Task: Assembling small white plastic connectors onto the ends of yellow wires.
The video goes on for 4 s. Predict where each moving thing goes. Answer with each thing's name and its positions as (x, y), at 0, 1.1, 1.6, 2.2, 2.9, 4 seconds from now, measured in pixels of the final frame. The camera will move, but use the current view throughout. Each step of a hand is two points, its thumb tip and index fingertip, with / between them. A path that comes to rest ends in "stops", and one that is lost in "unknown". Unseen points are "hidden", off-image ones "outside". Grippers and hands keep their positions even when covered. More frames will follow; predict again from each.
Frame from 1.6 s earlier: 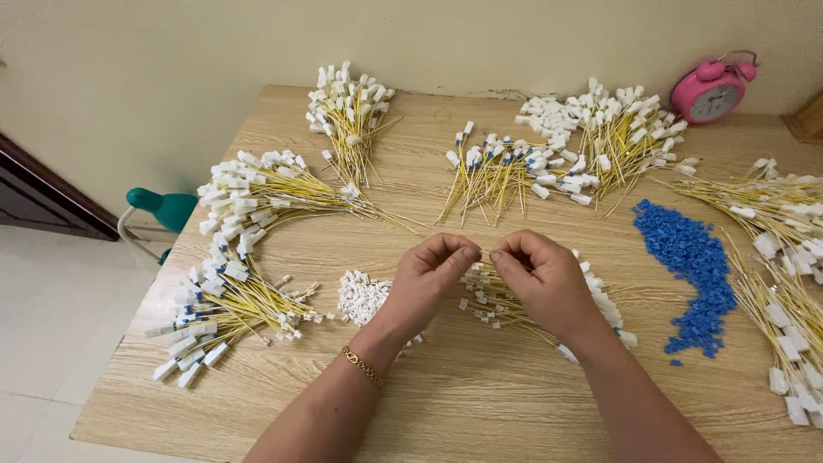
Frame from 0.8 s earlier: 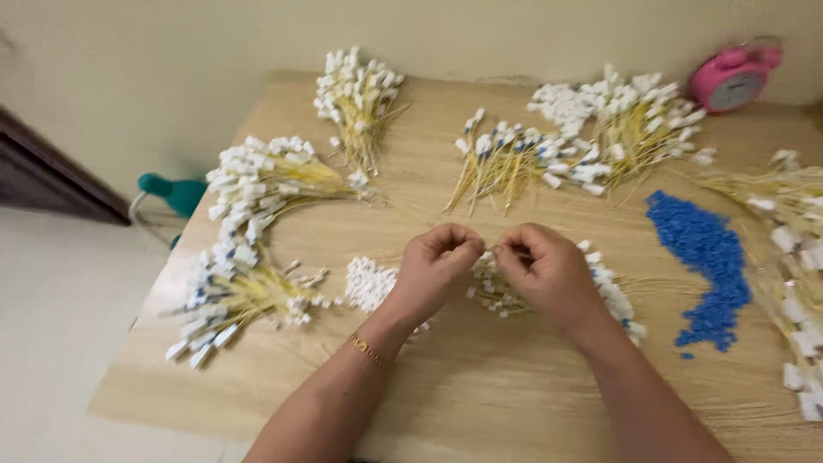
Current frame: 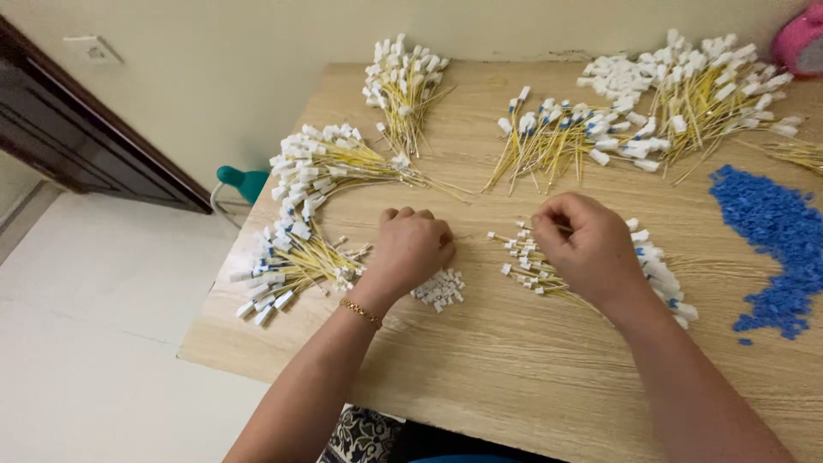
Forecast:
left hand: (450, 246)/(441, 244) (498, 214)/(510, 214) (495, 213)/(509, 219) (502, 218)/(512, 230) (508, 214)/(521, 224) (502, 216)/(508, 201)
right hand: (537, 223)/(541, 226) (537, 227)/(544, 232) (533, 227)/(540, 232) (532, 228)/(544, 228) (530, 228)/(534, 232) (659, 117)/(669, 102)

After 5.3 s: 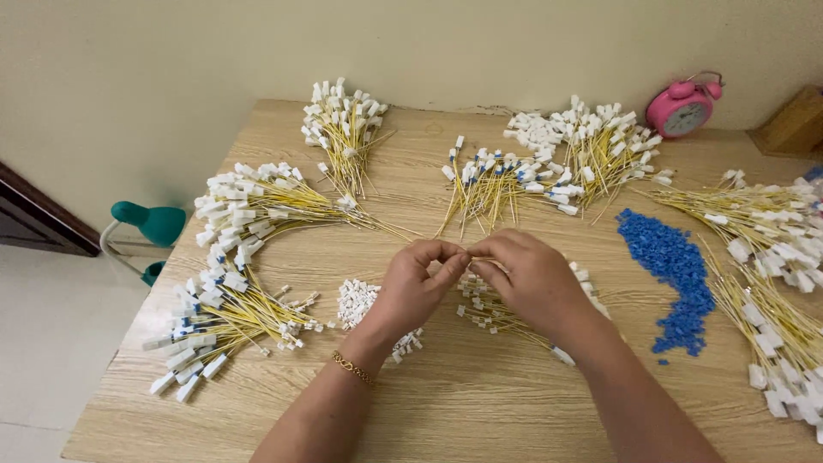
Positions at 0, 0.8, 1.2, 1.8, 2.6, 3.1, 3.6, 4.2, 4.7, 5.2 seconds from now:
yellow wire with white plug: (484, 258) (481, 260) (481, 262) (482, 261) (487, 262) (478, 262) (510, 268) (508, 267) (504, 276) (501, 280)
left hand: (464, 261)/(464, 259) (459, 257)/(465, 254) (459, 258)/(464, 254) (460, 256)/(464, 257) (461, 259)/(466, 259) (459, 260)/(459, 257) (425, 362)/(424, 320) (426, 318)/(426, 304) (449, 251)/(457, 238) (446, 256)/(455, 250)
right hand: (475, 267)/(479, 255) (485, 267)/(486, 267) (485, 267)/(486, 269) (484, 268)/(481, 261) (485, 266)/(485, 267) (481, 266)/(481, 265) (487, 264)/(489, 264) (486, 262)/(489, 265) (483, 272)/(483, 272) (479, 276)/(484, 276)

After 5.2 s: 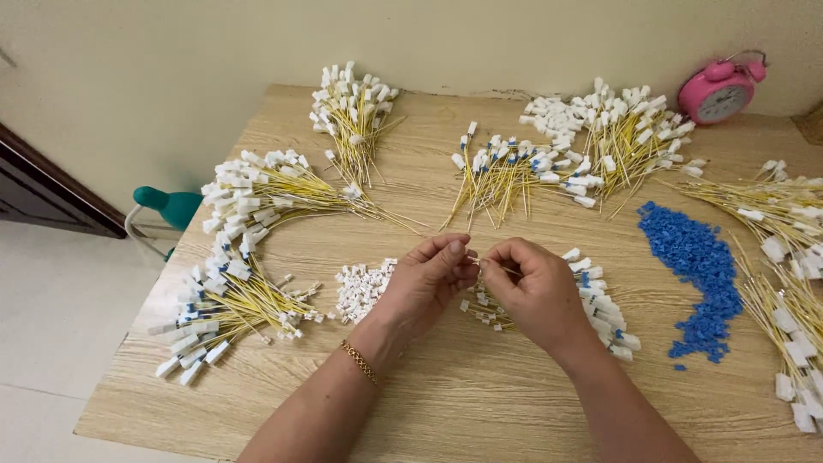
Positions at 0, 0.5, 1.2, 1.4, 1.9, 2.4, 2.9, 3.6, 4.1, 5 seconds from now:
yellow wire with white plug: hidden hidden hidden hidden hidden hidden hidden hidden (585, 171) (504, 264)
left hand: (453, 245)/(463, 239) (457, 248)/(468, 245) (463, 255)/(474, 248) (464, 258)/(473, 252) (467, 256)/(476, 248) (471, 259)/(480, 255) (480, 259)/(487, 255) (476, 255)/(480, 247) (469, 249)/(461, 216) (497, 274)/(503, 265)
right hand: (487, 266)/(493, 266) (488, 266)/(491, 265) (489, 267)/(501, 265) (490, 267)/(499, 266) (495, 261)/(498, 261) (487, 263)/(494, 264) (512, 259)/(512, 256) (553, 184)/(553, 176) (611, 170)/(616, 158) (525, 262)/(530, 258)

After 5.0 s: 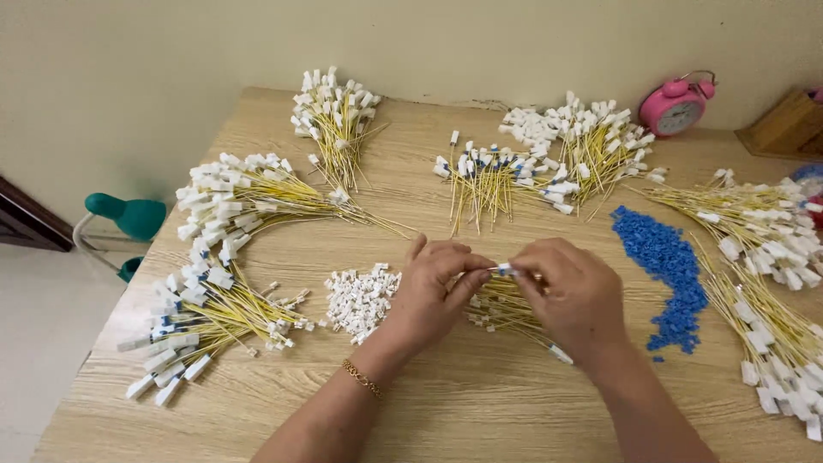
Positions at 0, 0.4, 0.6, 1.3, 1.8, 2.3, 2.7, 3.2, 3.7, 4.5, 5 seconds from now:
yellow wire with white plug: (491, 269) (498, 266) (479, 256) (480, 256) (477, 258) (479, 258) (473, 265) (501, 264) (503, 277) stops
left hand: (484, 279)/(489, 270) (470, 260)/(466, 261) (470, 264)/(467, 260) (465, 262)/(471, 256) (461, 259)/(469, 256) (461, 258)/(466, 257) (453, 261)/(458, 263) (403, 287)/(395, 265) (440, 264)/(435, 263) (445, 267)/(460, 263) (447, 269)/(459, 261)
right hand: (512, 267)/(517, 263) (526, 267)/(534, 229) (484, 264)/(485, 256) (489, 263)/(485, 262) (484, 264)/(483, 264) (485, 266)/(485, 266) (480, 271)/(481, 270) (487, 263)/(491, 268) (484, 276)/(486, 280) stops

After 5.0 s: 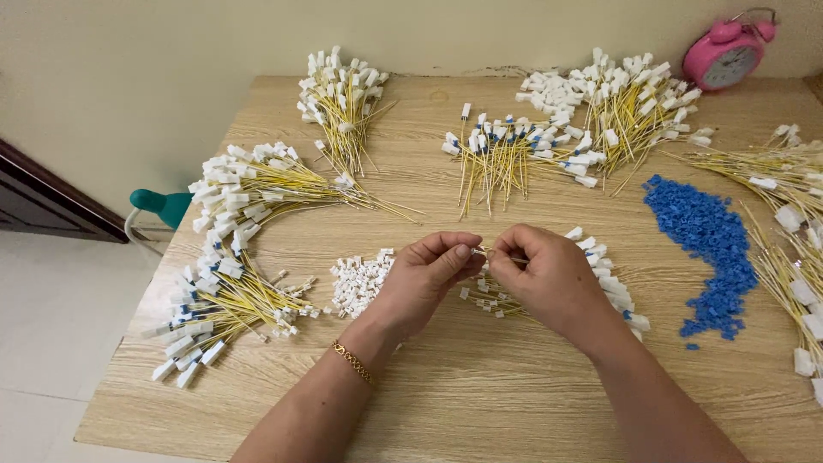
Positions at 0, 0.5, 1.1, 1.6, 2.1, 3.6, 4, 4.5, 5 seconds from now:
yellow wire with white plug: (463, 143) (463, 143) (463, 143) (463, 143) (463, 143) (522, 245) (515, 240) (499, 243) (496, 250)
left hand: (462, 249)/(475, 241) (470, 254)/(479, 246) (474, 249)/(484, 240) (485, 253)/(494, 249) (473, 261)/(477, 254) (484, 256)/(483, 256) (478, 248)/(474, 248) (466, 238)/(478, 240) (477, 251)/(481, 248)
right hand: (495, 258)/(503, 259) (488, 261)/(499, 262) (491, 251)/(495, 250) (505, 253)/(512, 253) (476, 118)/(477, 113) (556, 253)/(552, 238) (531, 238)/(540, 204) (506, 250)/(510, 245) (505, 255)/(506, 251)

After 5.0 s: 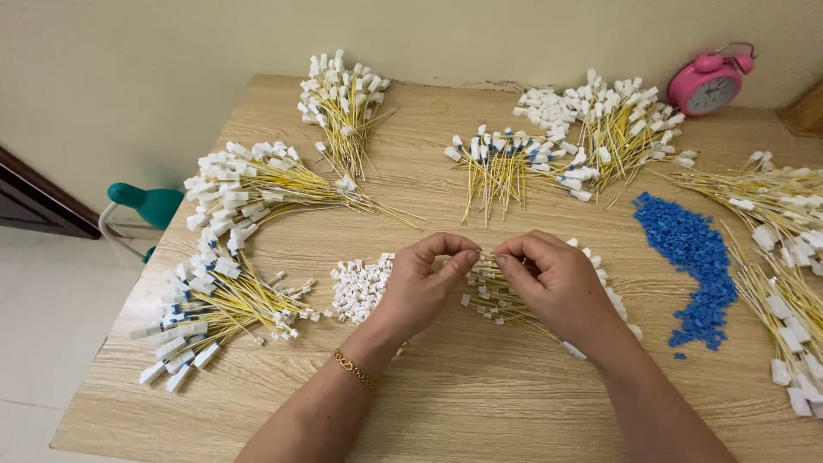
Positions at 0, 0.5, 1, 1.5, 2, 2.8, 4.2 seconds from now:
yellow wire with white plug: (491, 255) (488, 257) (491, 255) (493, 257) (491, 256) (519, 265) (516, 272)
left hand: (472, 256)/(475, 253) (471, 256)/(473, 257) (474, 258)/(482, 256) (472, 259)/(480, 257) (467, 253)/(470, 253) (410, 268)/(395, 260) (460, 259)/(469, 253)

